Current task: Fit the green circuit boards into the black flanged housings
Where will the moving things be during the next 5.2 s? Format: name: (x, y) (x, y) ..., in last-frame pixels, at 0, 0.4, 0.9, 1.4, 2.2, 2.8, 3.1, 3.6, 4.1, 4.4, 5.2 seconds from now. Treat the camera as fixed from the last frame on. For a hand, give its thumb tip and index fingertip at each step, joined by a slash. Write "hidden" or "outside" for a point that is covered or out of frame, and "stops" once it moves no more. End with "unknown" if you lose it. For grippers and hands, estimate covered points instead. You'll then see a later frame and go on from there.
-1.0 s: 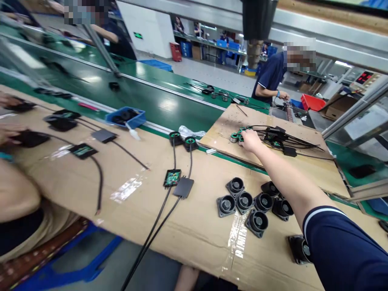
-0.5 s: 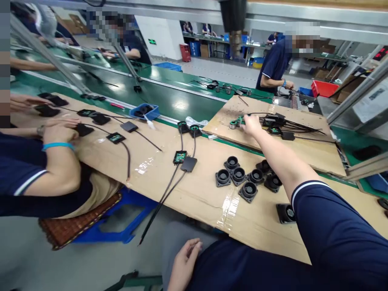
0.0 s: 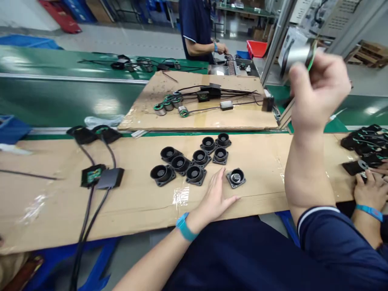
green circuit board on metal cylinder with cable: (300, 57) (250, 174) (249, 173) (250, 175) (252, 174) (253, 176) stops
black flanged housing: (236, 178) (233, 171) (234, 170) (232, 170) (233, 166) stops
left hand: (237, 197)/(226, 169) (240, 176)/(238, 164) (237, 175)/(235, 161) (246, 188)/(249, 174) (249, 187)/(253, 176) (251, 180)/(255, 175) stops
right hand: (254, 140)/(258, 134) (246, 181)/(250, 170) (243, 179)/(248, 166) (246, 178)/(250, 173) (257, 171)/(253, 170) (255, 172)/(254, 174) (258, 170)/(257, 171) (256, 173)/(256, 175) (254, 174)/(253, 173) (254, 171)/(253, 173) (255, 178)/(256, 179)

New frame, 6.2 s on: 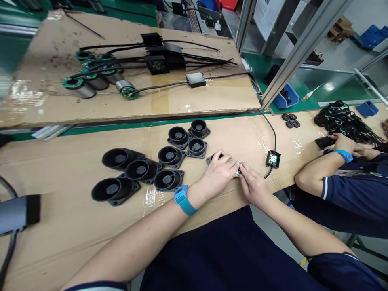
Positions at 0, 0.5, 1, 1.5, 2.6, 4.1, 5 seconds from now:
green circuit board on metal cylinder with cable: (238, 171) (239, 169) (236, 169) (238, 168) (222, 164) (230, 148) (240, 145)
black flanged housing: (216, 159) (216, 159) (218, 163) (218, 161) (215, 164) (228, 150) (238, 146)
left hand: (240, 173)/(240, 166) (238, 173)/(240, 167) (222, 174)/(215, 151) (229, 179)/(236, 167) (219, 169)/(217, 156) (221, 184)/(202, 152) (241, 152)/(240, 138)
right hand: (242, 177)/(238, 163) (238, 179)/(238, 164) (232, 179)/(237, 157) (231, 175)/(233, 161) (219, 172)/(222, 156) (225, 155)/(233, 144) (261, 186)/(266, 169)

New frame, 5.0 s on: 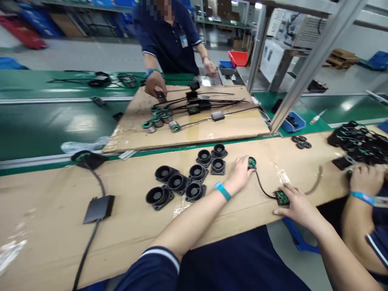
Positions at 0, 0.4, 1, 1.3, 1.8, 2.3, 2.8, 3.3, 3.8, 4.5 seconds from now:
green circuit board on metal cylinder with cable: (252, 163) (253, 153) stops
black flanged housing: (250, 164) (251, 156) stops
green circuit board on metal cylinder with cable: (175, 126) (175, 126) (182, 118) (234, 106) (254, 188) (235, 191) (232, 189) (233, 190) (234, 189) (229, 192)
black flanged housing: (219, 151) (215, 153) (220, 154) (223, 154) (232, 190) (228, 192) stops
left hand: (253, 169)/(251, 157) (230, 155)/(231, 147) (223, 163)/(226, 151) (225, 159)/(223, 150) (239, 197)/(229, 176) (230, 197)/(230, 184) (228, 197)/(229, 183) (230, 196)/(229, 183) (232, 197)/(230, 183) (231, 198)/(231, 185)
right hand: (274, 203)/(278, 187) (259, 149)/(263, 141) (180, 120)/(174, 115) (228, 109)/(235, 97) (255, 193)/(254, 180) (229, 197)/(234, 184) (225, 196)/(233, 188) (227, 195)/(232, 181) (232, 195)/(235, 180) (229, 197)/(229, 185)

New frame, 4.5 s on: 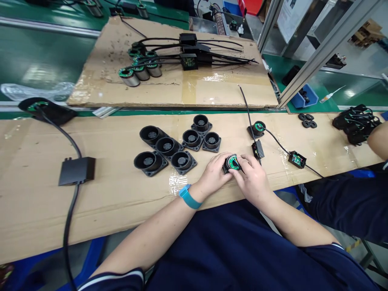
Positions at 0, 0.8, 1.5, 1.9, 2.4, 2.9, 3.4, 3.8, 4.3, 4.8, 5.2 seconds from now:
green circuit board on metal cylinder with cable: (233, 163) (233, 164) (235, 157) (239, 161) (172, 146) (18, 136) outside outside stops
black flanged housing: (229, 165) (230, 165) (232, 159) (235, 163) (141, 160) (23, 138) (5, 129) stops
green circuit board on metal cylinder with cable: (129, 77) (129, 77) (129, 77) (129, 77) (129, 77) (129, 77) (128, 66) (149, 14) (244, 158) (237, 165) (218, 168)
black flanged housing: (149, 162) (149, 162) (149, 162) (149, 162) (149, 162) (149, 162) (149, 162) (149, 162) (208, 184) (214, 163) (212, 167)
left hand: (234, 170)/(235, 157) (231, 171)/(235, 158) (172, 239)/(177, 240) (168, 220)/(164, 225) outside/(126, 183) outside outside (152, 168)/(133, 151) (207, 197)/(211, 178) (221, 171)/(214, 155) (216, 171)/(215, 158)

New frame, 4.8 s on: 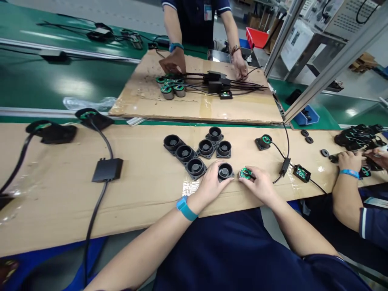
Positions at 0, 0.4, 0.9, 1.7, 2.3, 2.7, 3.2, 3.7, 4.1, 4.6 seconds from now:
green circuit board on metal cylinder with cable: (246, 174) (232, 174) (226, 173) (244, 170) (241, 169) (248, 163) (261, 142) (266, 135) stops
black flanged housing: (225, 171) (223, 174) (222, 176) (238, 171) (238, 170) (244, 164) (254, 145) (265, 136) stops
left hand: (232, 178)/(226, 163) (227, 178)/(228, 166) (230, 180)/(227, 166) (224, 195)/(221, 160) (232, 183)/(235, 166) (249, 165)/(255, 154) (259, 147)/(266, 136) (269, 150)/(274, 130) (225, 154)/(230, 148) (209, 150)/(215, 140)
right hand: (241, 178)/(244, 168) (228, 180)/(232, 168) (221, 185)/(229, 168) (236, 180)/(238, 167) (239, 176)/(240, 166) (289, 181)/(280, 168) (301, 181)/(303, 179) (298, 168)/(298, 164) (238, 131)/(238, 129) (179, 93)/(183, 86)

